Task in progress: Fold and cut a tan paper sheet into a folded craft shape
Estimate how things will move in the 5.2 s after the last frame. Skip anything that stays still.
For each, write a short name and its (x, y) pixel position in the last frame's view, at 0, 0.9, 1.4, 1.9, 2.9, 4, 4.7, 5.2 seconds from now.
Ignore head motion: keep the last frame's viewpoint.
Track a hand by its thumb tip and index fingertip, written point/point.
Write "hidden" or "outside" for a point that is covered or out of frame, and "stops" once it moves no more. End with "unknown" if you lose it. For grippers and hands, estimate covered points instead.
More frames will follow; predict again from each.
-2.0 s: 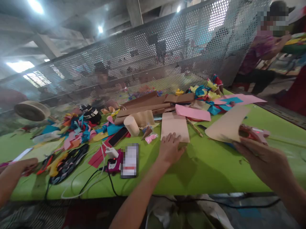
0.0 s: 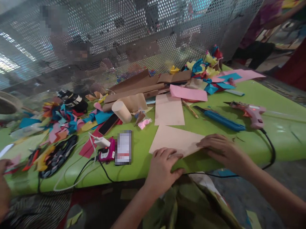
tan paper sheet: (176, 141) (175, 144) (175, 142) (173, 143) (174, 142) (172, 141) (170, 142) (169, 142)
left hand: (183, 168)/(182, 156) (164, 151)/(167, 150) (164, 149)/(167, 145) (164, 151)/(170, 145) (164, 150)/(169, 144) (176, 153)/(187, 148) (200, 171)/(198, 148) (201, 173)/(195, 151)
right hand: (204, 149)/(197, 148) (206, 143)/(196, 142) (207, 146)/(197, 143) (210, 148)/(197, 144) (209, 144)/(201, 145) (210, 147)/(200, 147) (218, 154)/(204, 147) (208, 160)/(197, 146)

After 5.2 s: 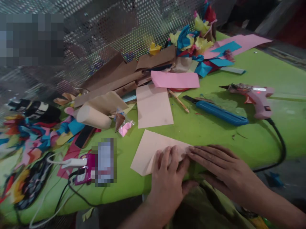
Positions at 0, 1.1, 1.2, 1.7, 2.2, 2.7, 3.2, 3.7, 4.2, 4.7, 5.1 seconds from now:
tan paper sheet: (157, 149) (162, 153) (163, 153) (169, 159) (168, 166) (178, 156) (174, 176) (171, 172) (170, 161) stops
left hand: (196, 182)/(187, 155) (157, 195)/(153, 170) (157, 195)/(154, 170) (178, 200)/(174, 173) (154, 169)/(164, 161) (179, 193)/(178, 170) (154, 187)/(165, 178) (151, 185)/(161, 180) (153, 170)/(152, 177) (158, 172)/(168, 166) (176, 194)/(172, 169)
right hand: (203, 170)/(188, 155) (193, 179)/(179, 163) (198, 179)/(185, 163) (193, 201)/(178, 199) (189, 176)/(176, 161) (192, 196)/(177, 181) (204, 177)/(188, 169) (204, 172)/(194, 173) (195, 167)/(199, 169) (194, 163)/(199, 166) (197, 168)/(189, 157)

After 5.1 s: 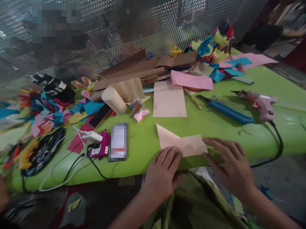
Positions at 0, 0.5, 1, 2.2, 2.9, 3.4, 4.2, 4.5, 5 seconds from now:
tan paper sheet: (181, 144) (179, 143) (178, 148) (185, 155) (178, 146) (178, 145) (177, 141) stops
blue utility knife: (228, 111) (228, 111) (228, 111) (228, 111) (224, 110) (246, 141) (250, 162) (250, 161) (247, 159)
left hand: (184, 174)/(182, 153) (177, 173)/(177, 154) (167, 162)/(165, 141) (181, 168)/(184, 152) (178, 158)/(182, 157) (162, 153)/(178, 140) (192, 169)/(192, 145) stops
right hand: (206, 152)/(201, 141) (204, 169)/(192, 157) (206, 167)/(194, 158) (213, 163)/(203, 164) (232, 115)/(228, 108) (255, 150)/(244, 138) (257, 171)/(247, 156) (255, 167)/(245, 157) (253, 168)/(240, 155)

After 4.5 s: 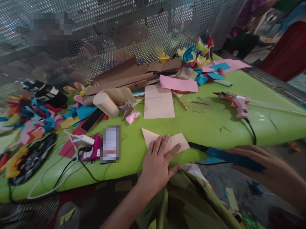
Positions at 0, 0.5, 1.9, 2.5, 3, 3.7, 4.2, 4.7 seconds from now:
tan paper sheet: (165, 141) (166, 141) (166, 144) (167, 144) (168, 146) (164, 147) (164, 147) (154, 128)
blue utility knife: (228, 156) (226, 154) (207, 166) (191, 170) (192, 172) (200, 148) (208, 114) (208, 114)
narrow tan paper strip: hidden hidden hidden hidden hidden hidden (175, 134) (180, 88)
left hand: (181, 167)/(180, 144) (180, 166)/(180, 144) (168, 155)/(174, 142) (176, 161)/(176, 140) (165, 152)/(172, 140) (163, 152)/(165, 136) (166, 145)/(161, 143) (153, 121)/(152, 119)
right hand: (233, 161)/(225, 153) (232, 162)/(221, 151) (215, 174)/(204, 162) (201, 177)/(191, 165) (199, 178)/(190, 166) (207, 153)/(200, 142) (187, 131)/(180, 125) (195, 83)/(197, 78)

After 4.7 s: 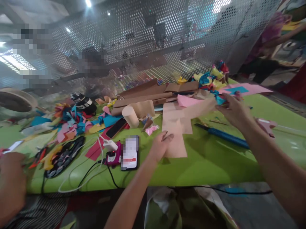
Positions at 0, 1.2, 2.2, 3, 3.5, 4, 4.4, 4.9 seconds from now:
tan paper sheet: (174, 141) (182, 118) (188, 145) (190, 152) (190, 150) (190, 150) (190, 150) (189, 148)
narrow tan paper strip: (200, 107) hidden (202, 119) stops
left hand: (175, 134)/(172, 133) (187, 134)/(175, 112) (179, 149)/(170, 136) (187, 177)/(188, 164) (174, 155)/(169, 139) (173, 158)/(174, 150) (174, 156)/(174, 150) (174, 150)/(174, 148)
right hand: (215, 103)/(216, 99) (189, 115)/(196, 123) (205, 148)/(197, 147) (211, 160)/(205, 161) (204, 149)/(203, 145) (206, 149)/(199, 149) (209, 150)/(200, 149) (208, 147)/(199, 147)

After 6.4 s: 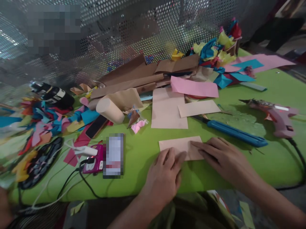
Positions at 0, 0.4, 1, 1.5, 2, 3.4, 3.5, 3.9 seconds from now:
tan paper sheet: (182, 149) (182, 147) (183, 149) (183, 151) (187, 153) (187, 168) (187, 159) (183, 153)
left hand: (177, 169)/(184, 153) (187, 179)/(186, 156) (174, 181)/(175, 159) (169, 183)/(172, 161) (191, 163)/(185, 139) (170, 157)/(178, 160) (174, 160)/(179, 159) (179, 166)/(183, 165)
right hand: (201, 151)/(191, 143) (194, 171)/(181, 154) (202, 183)/(194, 162) (208, 183)/(204, 162) (204, 181)/(195, 168) (206, 177)/(190, 172) (209, 172)/(194, 169) (206, 167)/(196, 163)

